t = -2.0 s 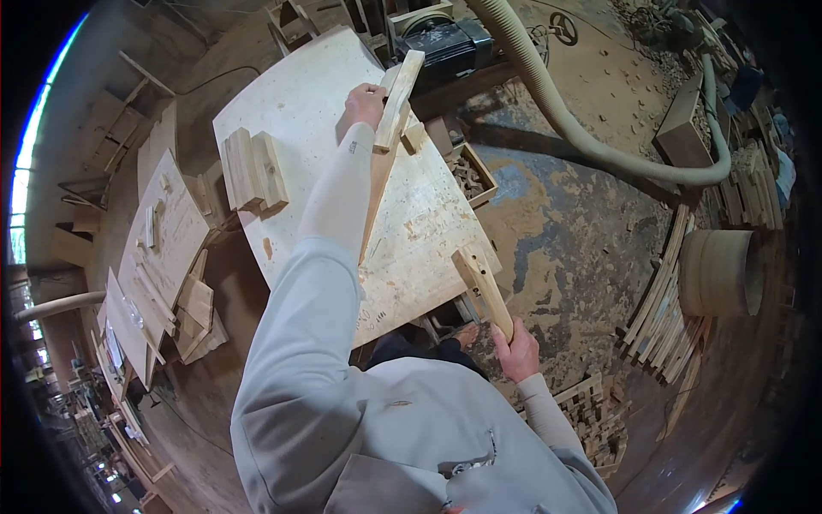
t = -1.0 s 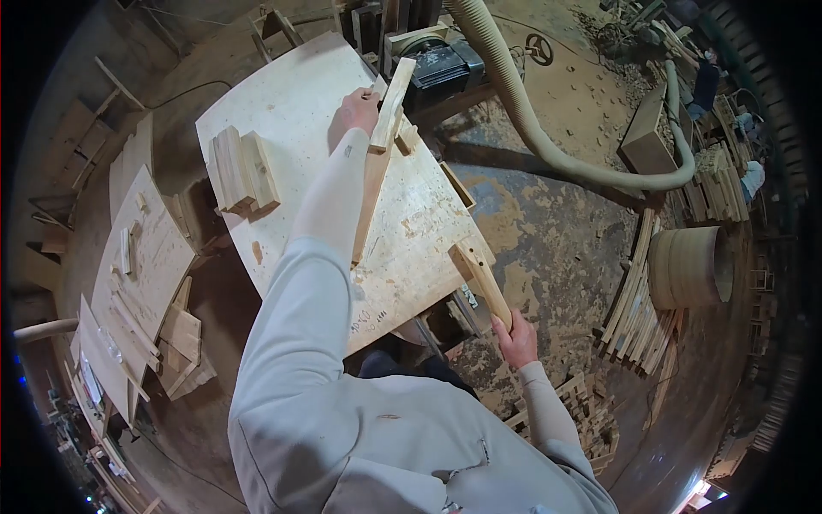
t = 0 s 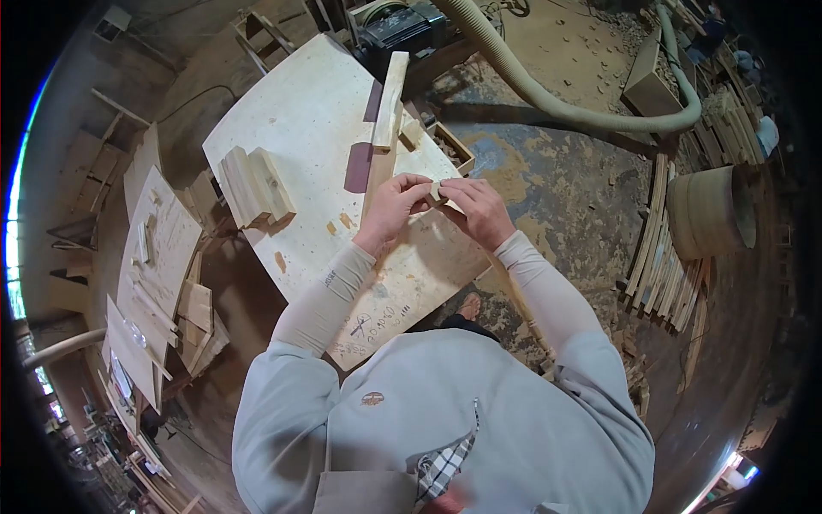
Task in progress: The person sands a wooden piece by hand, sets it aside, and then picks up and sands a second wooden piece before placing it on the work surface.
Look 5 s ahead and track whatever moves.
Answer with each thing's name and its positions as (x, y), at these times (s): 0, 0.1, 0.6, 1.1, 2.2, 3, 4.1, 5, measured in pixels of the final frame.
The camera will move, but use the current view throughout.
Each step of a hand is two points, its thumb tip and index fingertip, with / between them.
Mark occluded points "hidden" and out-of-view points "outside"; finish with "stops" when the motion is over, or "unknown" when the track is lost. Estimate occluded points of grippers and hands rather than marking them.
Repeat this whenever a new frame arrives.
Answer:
short pale wooden block: (437, 191) (425, 185) (409, 107) (407, 119) (408, 127) stops
left hand: (426, 184)/(429, 182) (420, 181)/(423, 180) (398, 193)/(388, 171) (401, 191)/(389, 168) (419, 146)/(399, 119) (418, 144)/(399, 119) (423, 143)/(403, 118) (311, 195)/(292, 180)
right hand: (444, 208)/(441, 188) (435, 201)/(430, 181) (415, 103)/(420, 94) (411, 116)/(419, 108) (512, 306)/(523, 291) (503, 295)/(514, 284) (508, 299)/(519, 293) (514, 303)/(524, 296)

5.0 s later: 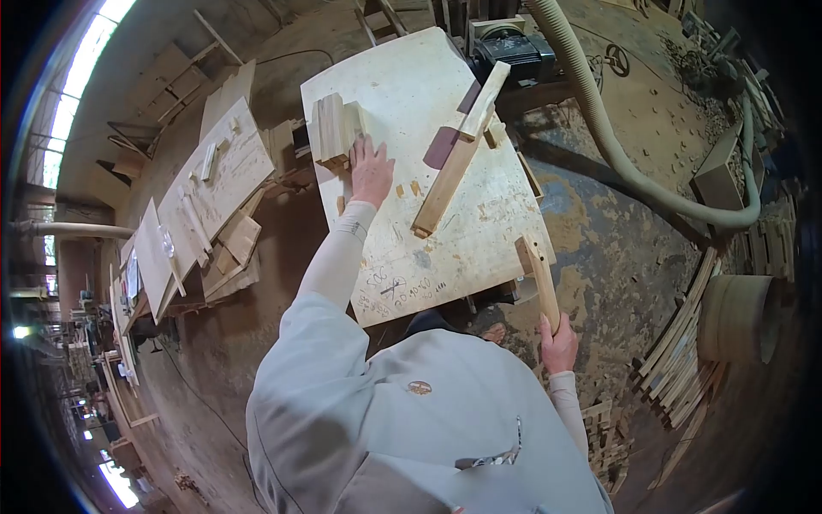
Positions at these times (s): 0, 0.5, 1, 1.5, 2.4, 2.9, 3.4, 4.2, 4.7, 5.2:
sliding plywood saw table with wooden handle: (424, 180) (420, 177) (424, 175) (427, 173) (439, 175) (441, 175) (428, 174) (433, 172) stops
short pale wooden block: (356, 130) (369, 127) (467, 97) (469, 99) (469, 94) (466, 95) (466, 95) (466, 99) (473, 91) (471, 89)
left hand: (392, 159)/(380, 140) (392, 146)/(390, 130) (460, 113)/(466, 96) (464, 112)/(458, 103) (464, 108)/(457, 100) (464, 104)/(458, 95) (462, 106)/(457, 95) (460, 113)/(454, 109) (468, 102)/(458, 99) (468, 99)/(460, 95)

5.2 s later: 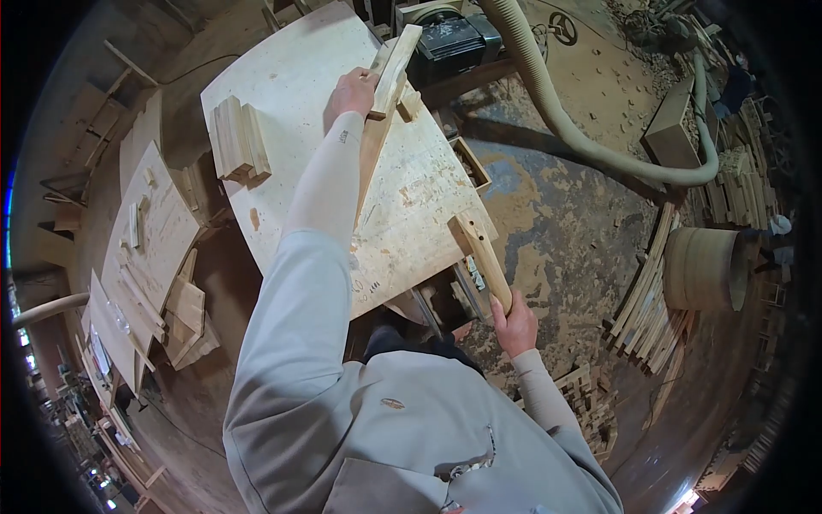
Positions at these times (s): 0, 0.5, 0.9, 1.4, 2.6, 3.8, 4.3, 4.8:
left hand: (375, 76)/(367, 74) (373, 74)/(363, 72) (373, 81)/(365, 69) (367, 91)/(359, 89) (381, 67)/(373, 69) (367, 65)/(366, 58) (378, 72)/(373, 78) (380, 66)/(374, 71)

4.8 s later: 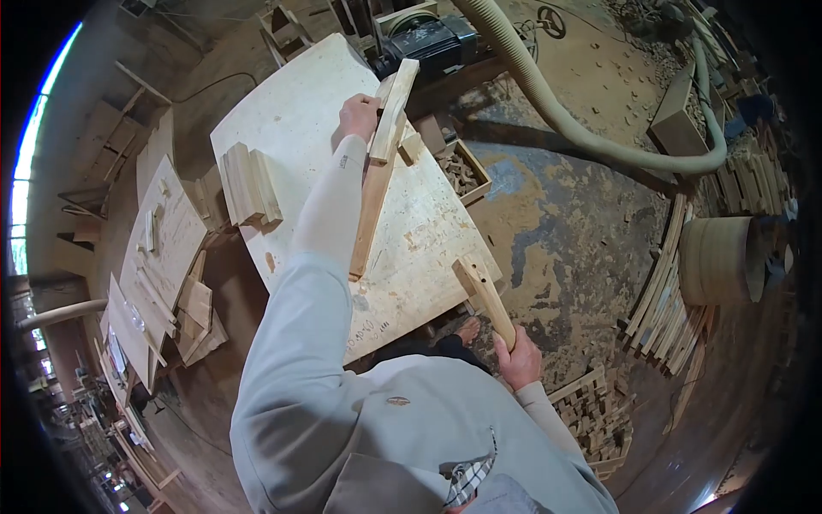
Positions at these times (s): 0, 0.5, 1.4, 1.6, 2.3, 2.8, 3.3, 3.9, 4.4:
short pale wooden block: (384, 93) (378, 97) (378, 97) (372, 98) (427, 202) (419, 116) (412, 126) (409, 139) (409, 139)
left hand: (378, 99)/(373, 104) (378, 93)/(373, 97) (375, 97)/(369, 91) (370, 102)/(365, 93) (424, 188)/(430, 190) (382, 189)/(375, 171) (389, 173)/(380, 152) (419, 164)/(405, 133) (419, 163)/(403, 132)
right hand: (495, 337)/(509, 331) (491, 330)/(503, 327) (496, 334)/(509, 330) (498, 336)/(512, 334) (440, 214)/(438, 193) (420, 115)/(433, 105) (413, 121)/(420, 115) (430, 140)/(450, 124) (506, 357)/(521, 330)

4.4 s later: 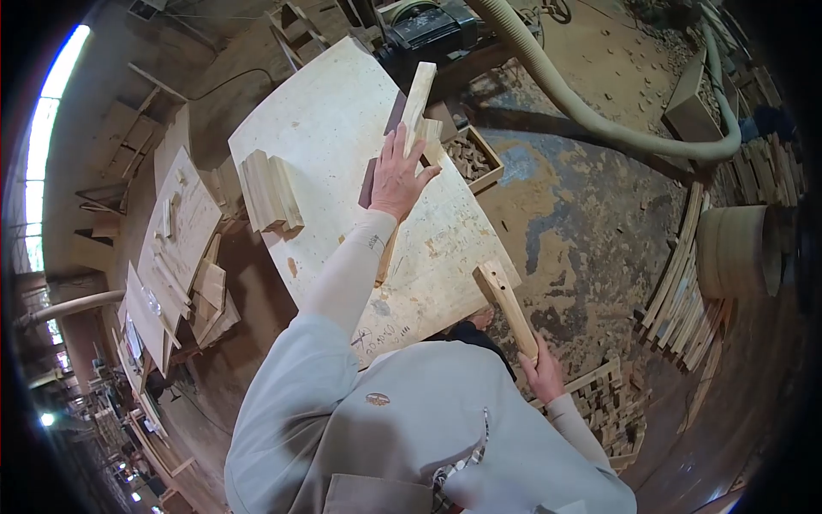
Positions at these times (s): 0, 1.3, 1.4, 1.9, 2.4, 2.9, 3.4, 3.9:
short pale wooden block: (286, 193) (286, 193) (286, 193) (286, 193) (286, 193) (279, 186) (297, 163) (393, 114)
left hand: (438, 170)/(422, 139) (435, 165)/(419, 135) (435, 164)/(418, 135) (439, 171)/(421, 141) (461, 168)/(450, 135) (331, 205)/(316, 189) (312, 183)/(304, 164) (392, 131)/(394, 111)
right hand: (520, 357)/(536, 331) (516, 335)/(525, 323) (515, 333)/(524, 322) (516, 338)/(526, 333) (518, 343)/(526, 336) (521, 345)/(532, 347) stops

